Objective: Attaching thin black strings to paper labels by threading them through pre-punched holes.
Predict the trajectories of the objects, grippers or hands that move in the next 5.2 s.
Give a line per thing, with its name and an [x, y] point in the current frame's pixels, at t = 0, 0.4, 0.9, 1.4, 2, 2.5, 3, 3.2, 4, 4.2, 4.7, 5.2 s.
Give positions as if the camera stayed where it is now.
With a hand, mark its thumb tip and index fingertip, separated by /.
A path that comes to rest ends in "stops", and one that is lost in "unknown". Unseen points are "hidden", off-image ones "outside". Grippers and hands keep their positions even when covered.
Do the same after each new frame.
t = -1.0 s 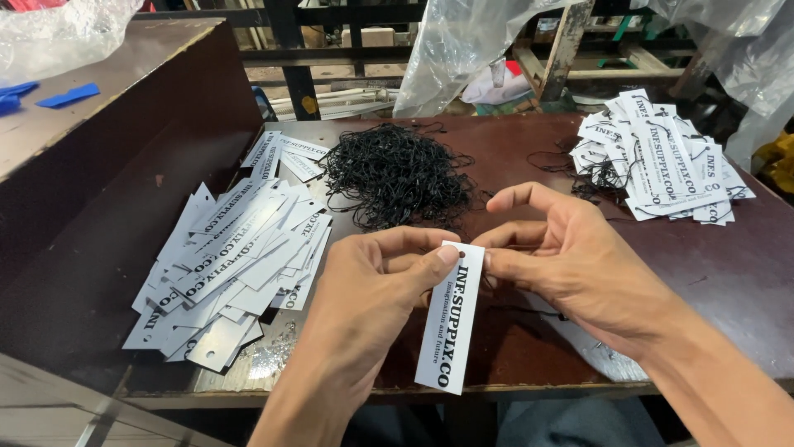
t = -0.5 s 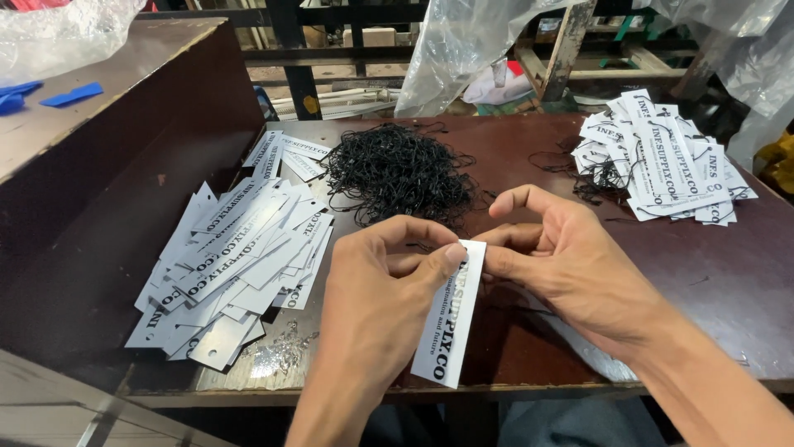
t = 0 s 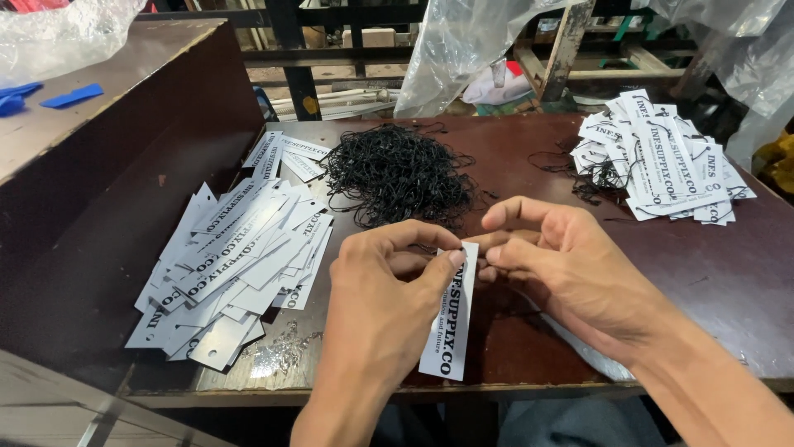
white printed paper label: [450, 312] [477, 323] [500, 371] [527, 395] [490, 409] [473, 416] [457, 403] [442, 400] [562, 377] [595, 299] [700, 183] [706, 200]
thin black string: hidden hidden hidden [467, 253] [464, 266] [486, 271] [500, 256] [509, 249] [476, 198] hidden hidden hidden
left hand: [461, 255]/[468, 266] [452, 253]/[457, 268] [457, 261]/[468, 272] [473, 276]/[471, 251] [448, 270]/[440, 249] [424, 277]/[421, 259] [415, 267]/[407, 245] [398, 262]/[396, 243] [477, 205]/[480, 189] [519, 181]/[506, 174] [332, 264]/[330, 249] [258, 259]/[262, 255]
right hand: [487, 251]/[484, 231] [460, 270]/[448, 247] [454, 266]/[450, 274] [462, 265]/[456, 259] [495, 279]/[490, 272] [538, 279]/[531, 266] [587, 265]/[576, 246] [611, 254]/[600, 244] [537, 300]/[518, 289] [563, 267]/[546, 264] [687, 166]/[695, 171] [652, 171]/[658, 170]

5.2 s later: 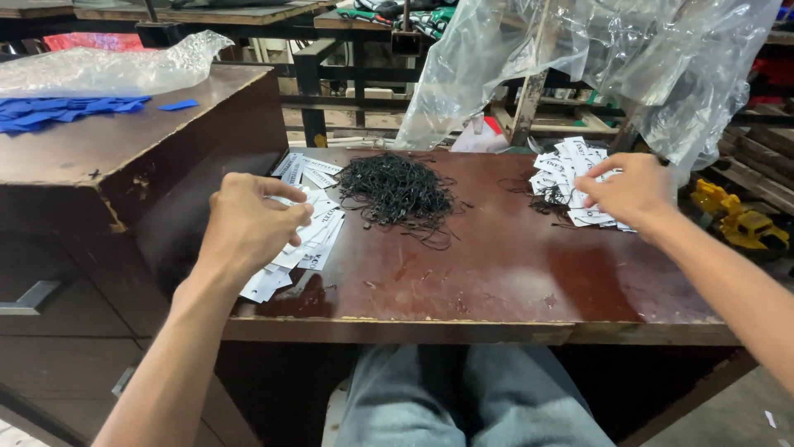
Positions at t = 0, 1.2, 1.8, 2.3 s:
thin black string: hidden [417, 228] [448, 225] [500, 221]
left hand: [307, 206]/[308, 208] [289, 204]/[302, 204] [285, 192]/[288, 195] [280, 199]/[285, 197]
right hand: [577, 181]/[583, 181] [417, 228]/[422, 230] [456, 231]/[453, 213] [505, 220]/[502, 209]

